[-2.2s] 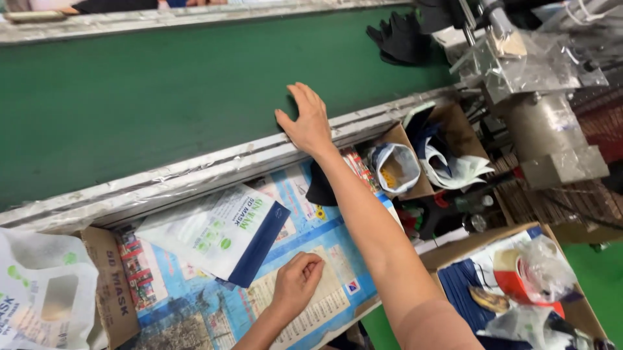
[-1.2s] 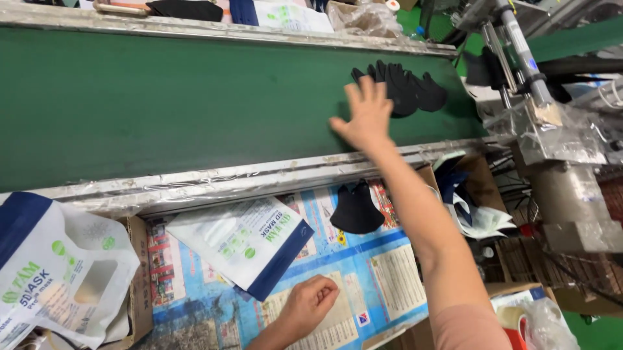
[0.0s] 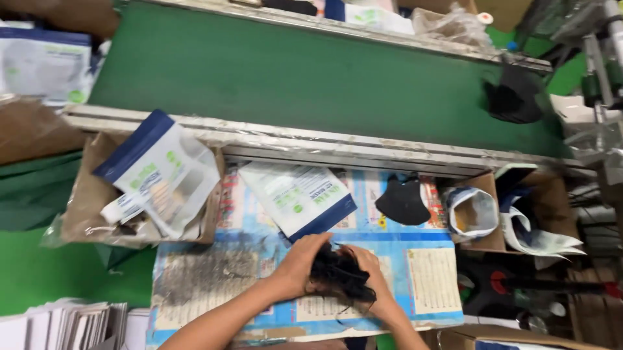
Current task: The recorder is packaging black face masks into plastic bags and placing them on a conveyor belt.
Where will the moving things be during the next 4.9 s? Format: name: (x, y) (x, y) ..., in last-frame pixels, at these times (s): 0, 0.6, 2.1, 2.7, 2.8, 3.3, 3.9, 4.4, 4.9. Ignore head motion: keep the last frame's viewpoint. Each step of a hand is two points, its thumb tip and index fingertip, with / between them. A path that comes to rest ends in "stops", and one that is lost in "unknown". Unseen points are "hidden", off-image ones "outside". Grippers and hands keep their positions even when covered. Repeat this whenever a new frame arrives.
stack of black face masks: (341, 272) (332, 273) (377, 240) (372, 222) (373, 225) (383, 232) (349, 231) (340, 258) hidden
white and navy mask bag: (300, 197) (300, 197) (300, 197) (300, 197) (300, 197) (289, 192) (311, 196) (291, 201) (316, 236)
left hand: (332, 280)/(330, 236) (315, 284)/(321, 261) (334, 298)/(358, 280) (355, 253)/(370, 238) (311, 222)/(314, 219) (309, 231)/(311, 226) (302, 227)/(303, 222) (309, 232)/(307, 225) (347, 282)/(342, 264)
right hand: (339, 285)/(346, 248) (339, 301)/(341, 268) (353, 252)/(347, 251) (349, 231)/(345, 224) (350, 235)/(348, 226) (351, 239)/(351, 227) (322, 243)/(324, 234) (322, 269)/(322, 259) (340, 268)/(347, 251)

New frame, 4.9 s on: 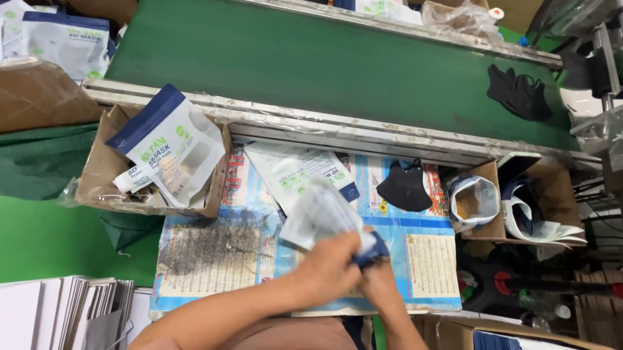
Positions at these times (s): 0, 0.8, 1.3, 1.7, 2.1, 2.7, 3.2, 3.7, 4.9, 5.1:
white and navy mask bag: (329, 222) (357, 306) (361, 289) (364, 285) (352, 268) hidden hidden hidden hidden hidden
stack of black face masks: (519, 93) (519, 93) (519, 93) (519, 93) (519, 93) (519, 93) (519, 93) (519, 93) (448, 70) (419, 107)
left hand: (357, 264)/(353, 247) (367, 294)/(363, 287) (364, 284)/(357, 277) (376, 281)/(366, 271) (346, 230)/(338, 217) (315, 187)/(315, 183) (356, 252)/(354, 251) (361, 252)/(358, 251) (357, 251)/(353, 251) (357, 249)/(353, 230)
right hand: (351, 257)/(358, 241) (386, 296)/(391, 269) (378, 287)/(379, 276) (387, 277)/(383, 264) (430, 264)/(424, 265) (395, 185)/(390, 179) (375, 105)/(389, 91) (381, 110)/(396, 95) (456, 94)/(458, 80) (432, 136)/(429, 121)

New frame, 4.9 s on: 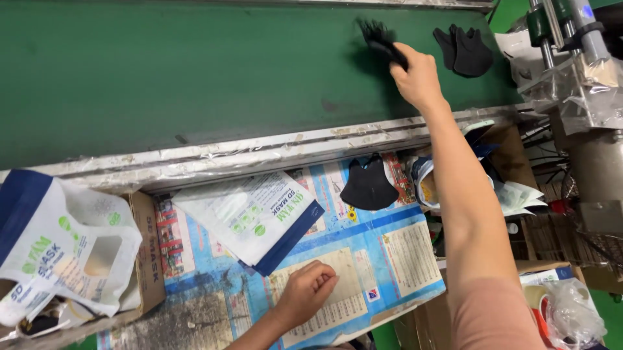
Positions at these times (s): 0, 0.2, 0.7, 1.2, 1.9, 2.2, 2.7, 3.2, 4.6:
stack of black face masks: (383, 46) (365, 123) (317, 305) (318, 321) outside outside (361, 256) (352, 277) hidden
white and navy mask bag: (253, 219) (253, 219) (253, 219) (253, 219) (253, 219) (253, 219) (247, 218) (258, 225) outside
left hand: (335, 281)/(331, 282) (334, 280)/(324, 258) (312, 306)/(292, 264) (310, 342)/(306, 297) outside/(321, 318) (305, 333)/(321, 316) (284, 260)/(284, 252) (298, 259)/(301, 248) outside
right hand: (395, 67)/(394, 50) (386, 143)/(378, 122) (314, 307)/(313, 278) (327, 320)/(326, 291) (323, 331)/(314, 302) (323, 326)/(311, 286) (336, 253)/(328, 248) (321, 269)/(322, 245) outside/(355, 349)

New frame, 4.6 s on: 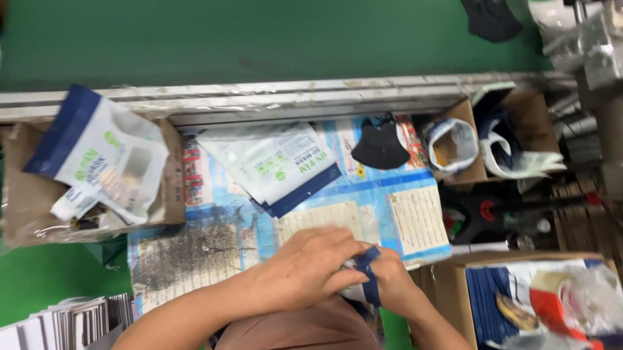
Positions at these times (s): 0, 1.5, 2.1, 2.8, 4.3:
white and navy mask bag: (360, 277) (341, 254) (101, 48) hidden hidden
left hand: (362, 283)/(367, 250) (339, 242)/(336, 232) (47, 71)/(41, 77) (355, 221)/(354, 219) (362, 216)/(360, 216)
right hand: (348, 282)/(349, 273) (363, 259)/(367, 254) (407, 222)/(399, 233) (350, 66)/(360, 62) (350, 72)/(360, 49)

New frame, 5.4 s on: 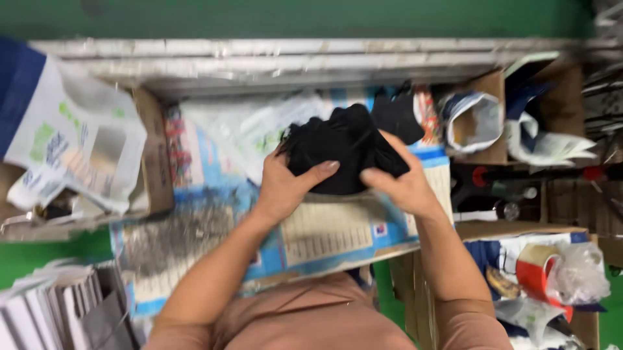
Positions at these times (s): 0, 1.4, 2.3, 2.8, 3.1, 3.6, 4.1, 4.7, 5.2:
stack of black face masks: (339, 151) (343, 285) (380, 193) (354, 222) (388, 222) (398, 288) hidden hidden hidden
white and navy mask bag: (265, 136) (265, 136) (275, 135) (307, 164) (316, 166) (340, 207) (332, 226) (367, 284) (365, 291)
left hand: (333, 168)/(323, 146) (325, 277)/(343, 256) (301, 174)/(301, 173) (304, 178)/(303, 175) (342, 230)/(345, 219) (356, 262)/(348, 233) (364, 258)/(359, 255) (365, 267)/(353, 259) (371, 269)/(360, 263)
right hand: (366, 177)/(371, 138) (323, 252)/(315, 215) (353, 195)/(354, 182) (341, 220)/(349, 193) (343, 216)/(347, 201) (355, 272)/(360, 247) (367, 247)/(362, 230) (388, 263)/(400, 230) (374, 254)/(377, 248)

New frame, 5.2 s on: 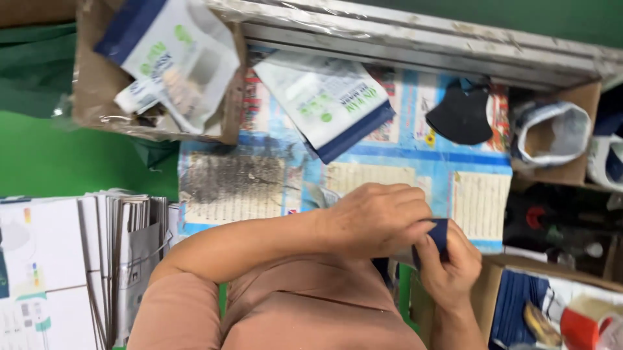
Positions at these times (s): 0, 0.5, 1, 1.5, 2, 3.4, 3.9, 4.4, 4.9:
white and navy mask bag: (414, 243) (399, 234) (312, 63) hidden hidden hidden hidden hidden hidden
crumpled white and navy mask bag: (172, 56) (172, 56) (172, 56) (175, 58) (188, 55) (308, 63) (371, 126) (376, 137) (377, 151)
left hand: (423, 227)/(413, 219) (418, 232)/(407, 222) (253, 24)/(227, 23) (163, 92)/(136, 87) (181, 89)/(132, 30) (201, 112)/(180, 69) (331, 152)/(343, 142) (332, 152)/(343, 142) (355, 186)/(353, 153)
right hand: (421, 230)/(425, 226) (422, 230)/(425, 228) (468, 225)/(467, 209) (409, 217)/(408, 202) (376, 225)/(376, 209) (336, 85)/(345, 59) (406, 157)/(424, 132) (419, 168)/(447, 138) (428, 166)/(440, 154)

